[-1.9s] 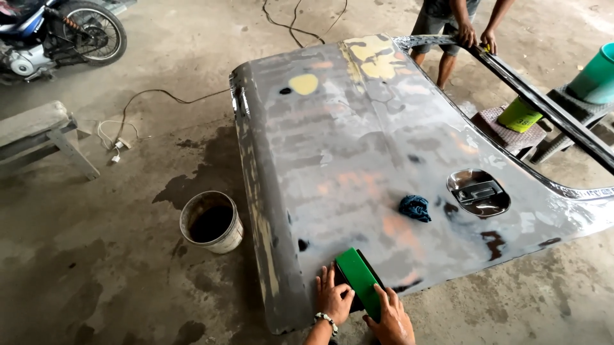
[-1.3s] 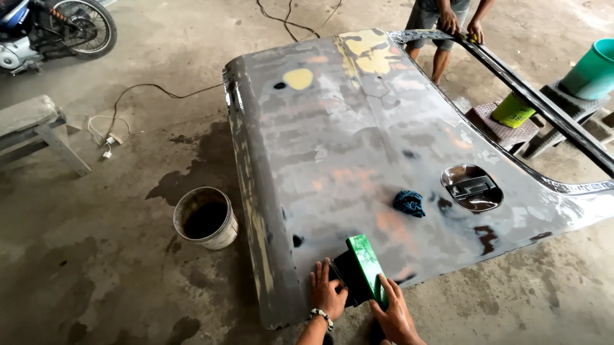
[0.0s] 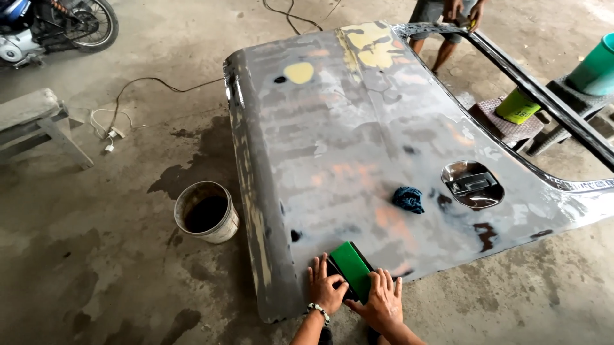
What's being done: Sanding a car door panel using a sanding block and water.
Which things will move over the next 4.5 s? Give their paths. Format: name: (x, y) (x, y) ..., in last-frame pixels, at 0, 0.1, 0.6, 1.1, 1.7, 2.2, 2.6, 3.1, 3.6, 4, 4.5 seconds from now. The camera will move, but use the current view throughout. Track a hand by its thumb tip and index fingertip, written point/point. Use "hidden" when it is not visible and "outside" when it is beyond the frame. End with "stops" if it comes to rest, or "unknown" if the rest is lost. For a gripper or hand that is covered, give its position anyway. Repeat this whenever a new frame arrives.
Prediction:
green sanding block with black sandpaper: (357, 274) (356, 274) (359, 274) (378, 274) (389, 255) (355, 267) (371, 249) (409, 256) (439, 240) (446, 235) (449, 220)
left hand: (347, 283)/(344, 286) (348, 283)/(345, 286) (348, 284)/(344, 282) (342, 285)/(333, 257) (341, 277)/(329, 252) (329, 266)/(312, 247) (333, 267)/(317, 248) (360, 255)/(336, 247) (373, 251)/(346, 247) (374, 253)/(349, 248) (373, 255)/(349, 252)
right hand: (348, 302)/(371, 271) (349, 302)/(371, 270) (356, 299)/(360, 264) (382, 293)/(381, 260) (382, 272)/(393, 248) (365, 278)/(365, 251) (371, 267)/(371, 237) (413, 269)/(409, 238) (435, 262)/(432, 232) (441, 258)/(439, 228) (442, 247)/(443, 217)

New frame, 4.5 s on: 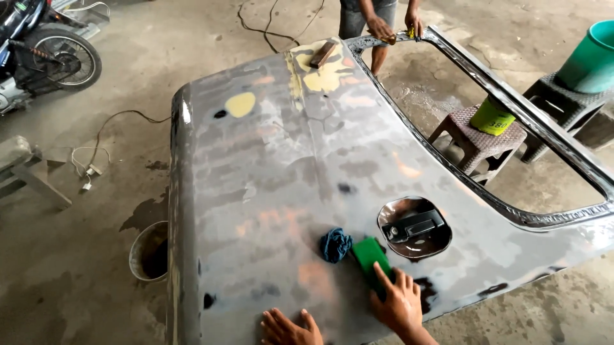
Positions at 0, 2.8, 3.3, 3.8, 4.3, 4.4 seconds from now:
green sanding block with black sandpaper: (380, 270) hidden (380, 301) (371, 309) (363, 316) (368, 304)

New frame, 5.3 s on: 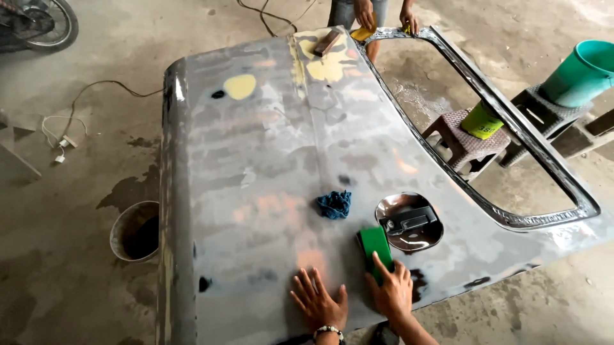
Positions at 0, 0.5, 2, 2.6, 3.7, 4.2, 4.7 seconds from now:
green sanding block with black sandpaper: (379, 261) (366, 284) (365, 283) (366, 263) (360, 277) (362, 275) (363, 273)
right hand: (368, 281)/(373, 256) (353, 299)/(362, 270) (350, 274)/(350, 248) (347, 254)/(350, 231) (346, 270)/(346, 244) stops

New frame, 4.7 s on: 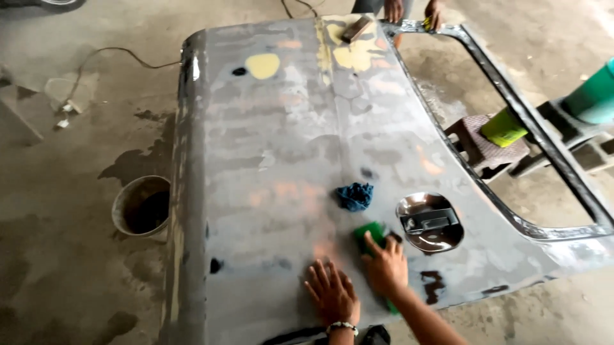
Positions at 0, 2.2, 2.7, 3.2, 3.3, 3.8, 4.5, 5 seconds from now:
green sanding block with black sandpaper: (380, 265) hidden hidden (397, 261) (402, 268) (417, 278) (415, 265) (417, 265)
crumpled blue cloth: (354, 196) hidden hidden hidden (372, 275) (386, 272) stops

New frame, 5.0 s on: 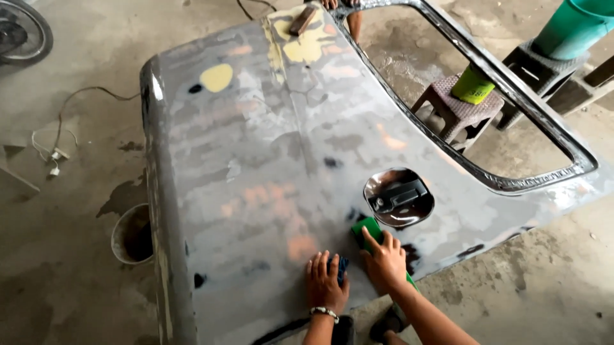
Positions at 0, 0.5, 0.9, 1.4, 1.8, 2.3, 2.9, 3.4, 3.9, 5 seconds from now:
green sanding block with black sandpaper: (382, 254) (389, 249) (387, 284) (382, 221) (384, 253) (383, 249) (373, 239) (368, 242) (384, 269) (379, 267)
crumpled blue cloth: (335, 267) (335, 267) (333, 265) (338, 264) (334, 261) (335, 265) (335, 263) (333, 264) (331, 265) (351, 268)
left hand: (346, 272)/(336, 253) (345, 270)/(336, 253) (343, 269)/(334, 251) (347, 268)/(333, 249) (345, 263)/(330, 245) (343, 266)/(330, 247) (344, 266)/(329, 248) (344, 267)/(327, 250) (339, 265)/(325, 249) (347, 228)/(316, 195)
right hand: (364, 256)/(364, 230) (370, 250)/(370, 224) (363, 286)/(360, 259) (356, 219)/(355, 199) (358, 254)/(352, 232) (358, 247)/(356, 223) (351, 230)/(353, 209) (345, 234)/(349, 214) (370, 258)/(379, 231) (391, 242)/(390, 226)

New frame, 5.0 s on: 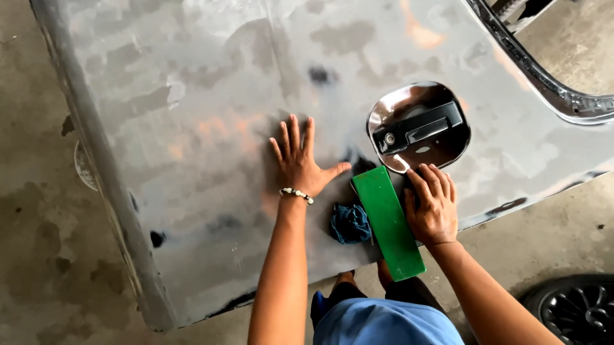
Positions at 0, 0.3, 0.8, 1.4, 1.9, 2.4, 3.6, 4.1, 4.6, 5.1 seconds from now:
green sanding block with black sandpaper: (388, 223) (388, 223) (388, 223) (388, 223) (388, 223) (388, 223) (384, 223) (375, 156) (372, 177) (375, 205)
crumpled blue cloth: (350, 223) (350, 223) (350, 223) (350, 223) (350, 223) (350, 223) (342, 215) (307, 186) (302, 187) (307, 189)
left hand: (348, 168)/(307, 118) (341, 151)/(308, 117) (349, 168)/(340, 140) (343, 179)/(340, 150) (343, 175)/(334, 143) (345, 172)/(341, 144) (352, 225)/(339, 198) (313, 195)/(314, 178) (312, 196)/(310, 178) (318, 201)/(317, 179)
right hand: (408, 190)/(411, 170) (407, 190)/(409, 170) (407, 192)/(409, 169) (407, 191)/(409, 168) (407, 191)/(409, 169) (407, 191)/(410, 169) (368, 219)/(384, 180) (339, 161)/(351, 125) (338, 175)/(335, 143) (354, 191)/(359, 157)

